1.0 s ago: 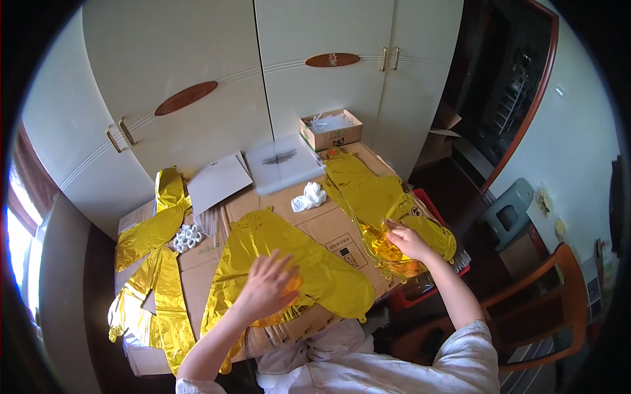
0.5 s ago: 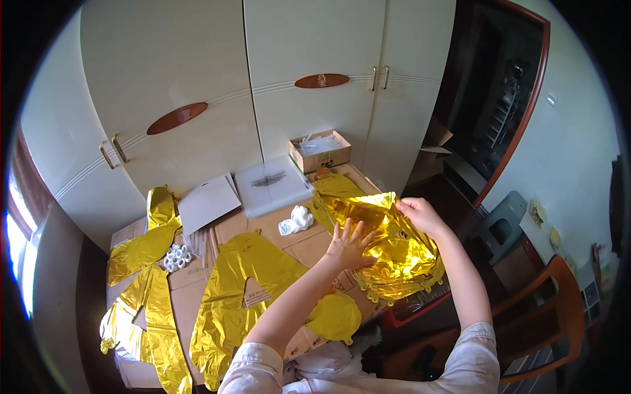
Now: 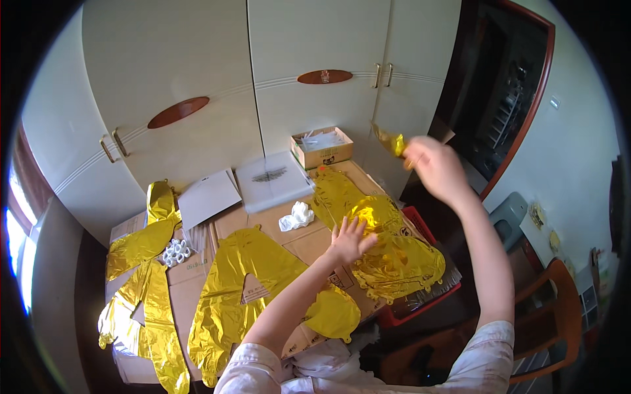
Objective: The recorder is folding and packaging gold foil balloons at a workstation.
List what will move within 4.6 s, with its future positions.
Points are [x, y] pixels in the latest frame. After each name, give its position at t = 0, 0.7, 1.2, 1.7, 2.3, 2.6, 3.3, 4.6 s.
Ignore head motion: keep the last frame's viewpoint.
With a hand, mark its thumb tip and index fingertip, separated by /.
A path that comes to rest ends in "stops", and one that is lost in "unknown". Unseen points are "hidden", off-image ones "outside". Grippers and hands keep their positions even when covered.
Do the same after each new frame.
gold foil number balloon: [393, 145] [331, 302] [293, 300] [290, 305] [285, 289] stops
crumpled white tissue: [297, 217] [297, 217] [297, 217] [297, 217] [297, 217] [297, 217] [297, 217] [307, 191]
left hand: [374, 236]/[365, 220] [314, 294]/[310, 254] [246, 256]/[238, 258] [279, 305]/[269, 275] [265, 277]/[253, 248] [263, 275]/[253, 247] [259, 273]/[245, 244] [211, 335]/[198, 312]
right hand: [409, 152]/[412, 155] [297, 355]/[300, 350] [277, 365]/[275, 358] [307, 297]/[308, 274] [298, 271]/[297, 242] [298, 273]/[297, 242] unknown

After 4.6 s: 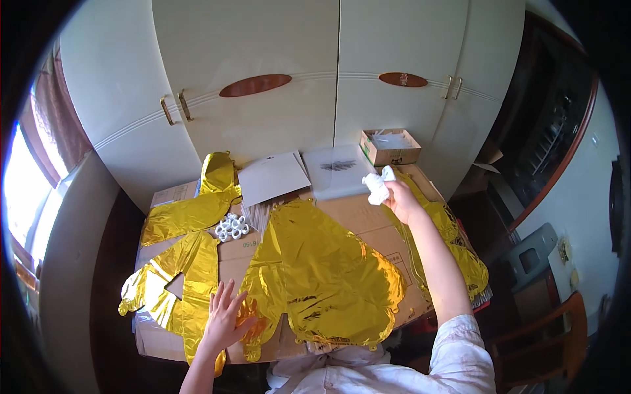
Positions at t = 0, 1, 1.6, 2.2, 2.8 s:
crumpled white tissue: [378, 185] [369, 204] stops
left hand: [254, 320]/[244, 293] [245, 297]/[240, 279] [223, 222]/[220, 220] [213, 213]/[210, 213] [200, 210]/[195, 212]
right hand: [384, 182]/[376, 183] [372, 211]/[372, 211] [304, 207]/[301, 203] [222, 206]/[216, 193] [226, 224]/[226, 213]

